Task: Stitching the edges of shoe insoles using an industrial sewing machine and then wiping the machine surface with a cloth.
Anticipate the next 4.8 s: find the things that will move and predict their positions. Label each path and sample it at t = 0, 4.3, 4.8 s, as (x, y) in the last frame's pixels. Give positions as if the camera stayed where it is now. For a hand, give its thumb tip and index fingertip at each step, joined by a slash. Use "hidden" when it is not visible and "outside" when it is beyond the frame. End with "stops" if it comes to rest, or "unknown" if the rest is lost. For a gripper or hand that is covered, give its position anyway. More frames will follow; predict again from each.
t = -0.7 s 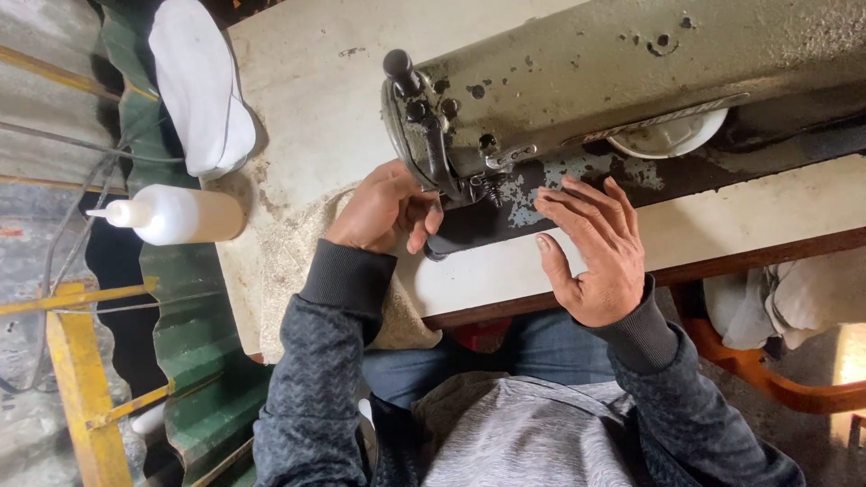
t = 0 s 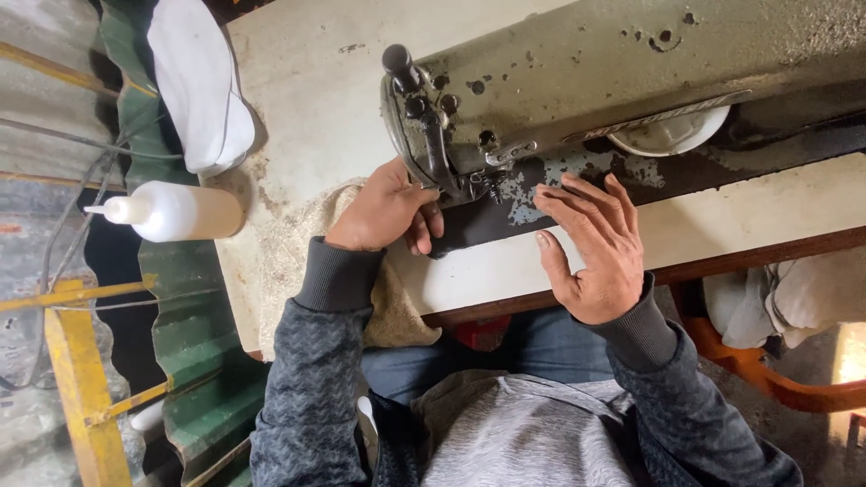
beige wiping cloth: (304, 277) (442, 280) (418, 285)
left hand: (431, 188)/(449, 175) (492, 292)/(518, 252) (457, 285)/(466, 242)

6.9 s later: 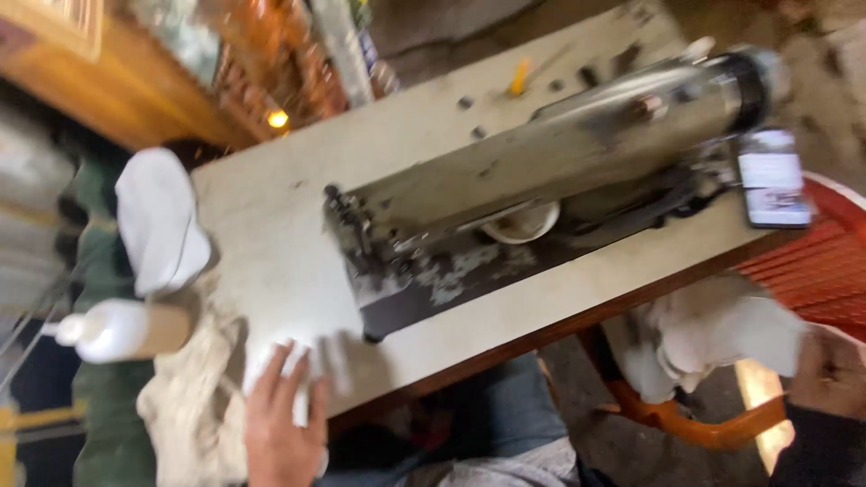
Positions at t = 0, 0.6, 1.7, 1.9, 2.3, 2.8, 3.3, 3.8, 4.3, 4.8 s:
white shoe insole: hidden (454, 450) (737, 305) (727, 315) (727, 315) (740, 339) (481, 354) (379, 399) (387, 365) (393, 366)
left hand: (323, 381)/(309, 353) (432, 435)/(442, 397) (361, 350)/(347, 347) (363, 345)/(348, 347) (361, 346)/(351, 344) (354, 349)/(346, 343) (398, 371)/(366, 344) (377, 369)/(373, 334) (383, 348)/(388, 315) (388, 349)/(394, 313)

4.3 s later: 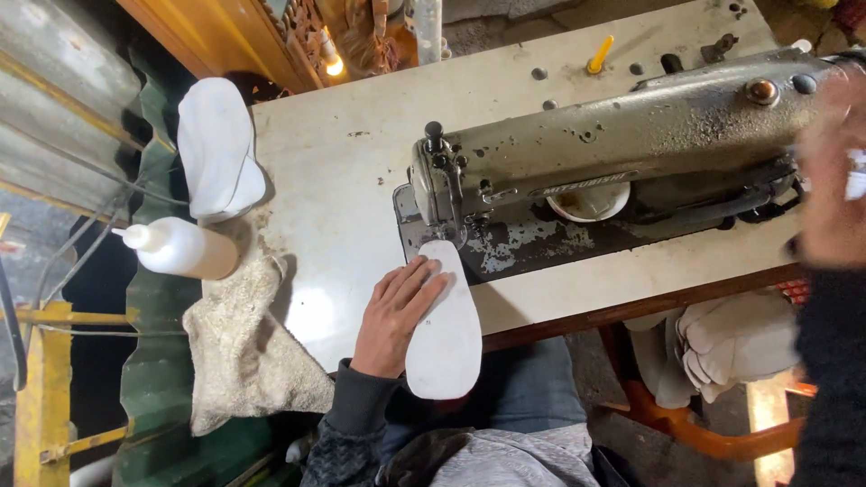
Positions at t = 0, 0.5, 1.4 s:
right hand: (796, 146)/(776, 135) (811, 121)/(794, 114) (762, 198)/(752, 191)

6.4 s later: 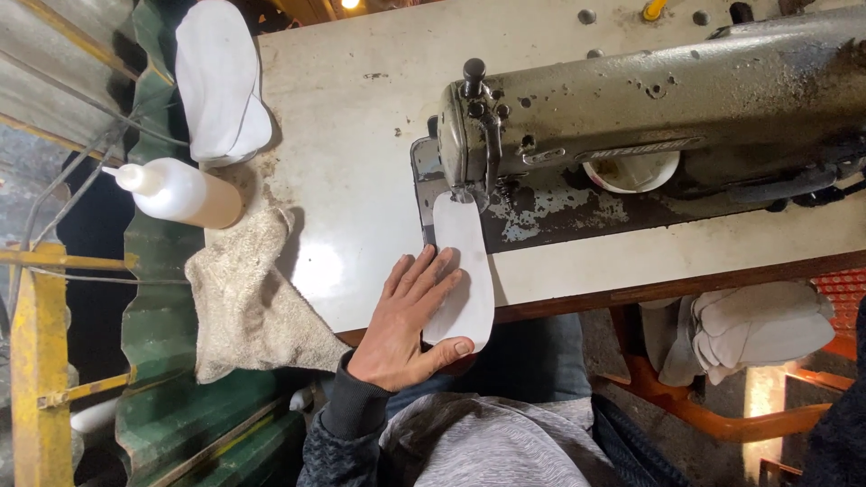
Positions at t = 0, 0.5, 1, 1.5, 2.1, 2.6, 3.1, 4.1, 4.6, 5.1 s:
white shoe insole: (461, 271) (459, 267) (455, 265) (457, 253) (455, 234) (452, 223) (450, 210) (452, 217) (447, 216) (443, 209)
left hand: (477, 354)/(463, 274) (475, 352)/(461, 274) (464, 337)/(456, 272) (470, 326)/(458, 273) (465, 299)/(456, 252) (462, 294)/(454, 251) (460, 284)/(453, 245) (462, 257)/(448, 220) (442, 238)/(441, 204) (451, 229)/(441, 199)

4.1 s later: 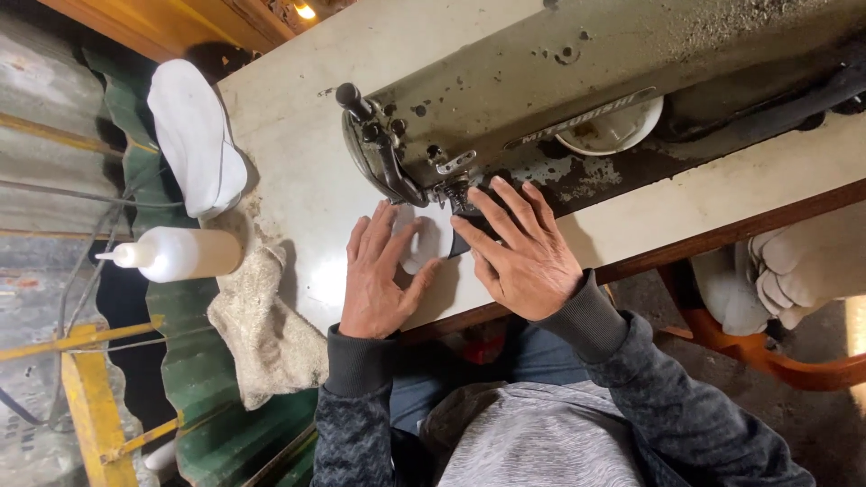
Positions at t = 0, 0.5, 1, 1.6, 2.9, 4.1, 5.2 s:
white shoe insole: (421, 221) (422, 218) (414, 213) (364, 178) (422, 258) (421, 247) (431, 232)
left hand: (439, 260)/(419, 224) (421, 241)/(413, 207) (425, 232)/(411, 202) (430, 235)/(410, 207) (451, 316)/(428, 283) (463, 325)/(444, 304) (467, 295)/(438, 259)
right hand: (476, 245)/(454, 221) (460, 254)/(452, 221) (453, 262)/(449, 222) (452, 265)/(448, 220) (464, 263)/(457, 213) (459, 256)/(445, 230) (474, 247)/(455, 227)

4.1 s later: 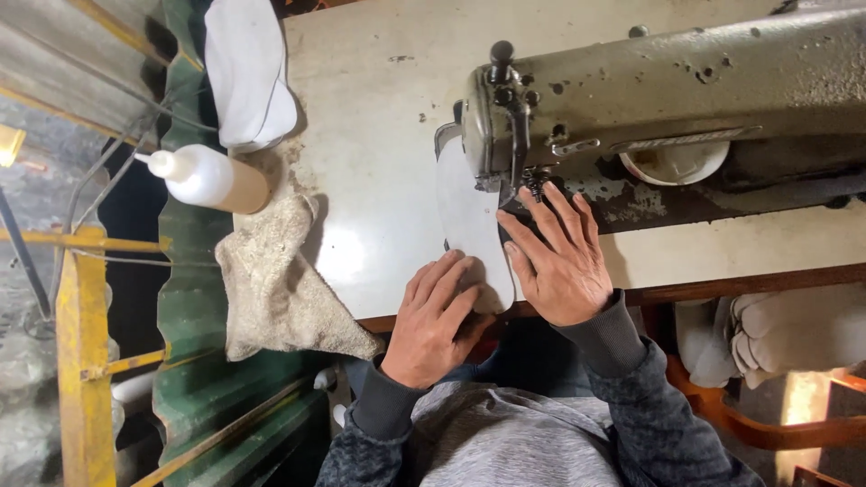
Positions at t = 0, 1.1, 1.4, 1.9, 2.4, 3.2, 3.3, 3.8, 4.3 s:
white shoe insole: (472, 227) (485, 215) (487, 208) (484, 207) (482, 205) (475, 200) (474, 196) (453, 137) (448, 132)
left hand: (495, 312)/(485, 287) (506, 284)/(488, 242) (499, 278)/(480, 230) (493, 267)/(473, 216) (488, 256)/(468, 201) (472, 218)/(464, 181) (467, 209)/(465, 170) stops
right hand: (510, 244)/(500, 216) (525, 238)/(510, 216) (528, 238)/(513, 217) (533, 239)/(517, 221) (521, 243)/(516, 221) (505, 249)/(510, 212) (504, 249)/(509, 211) (489, 248)/(502, 211) (486, 251)/(501, 209)

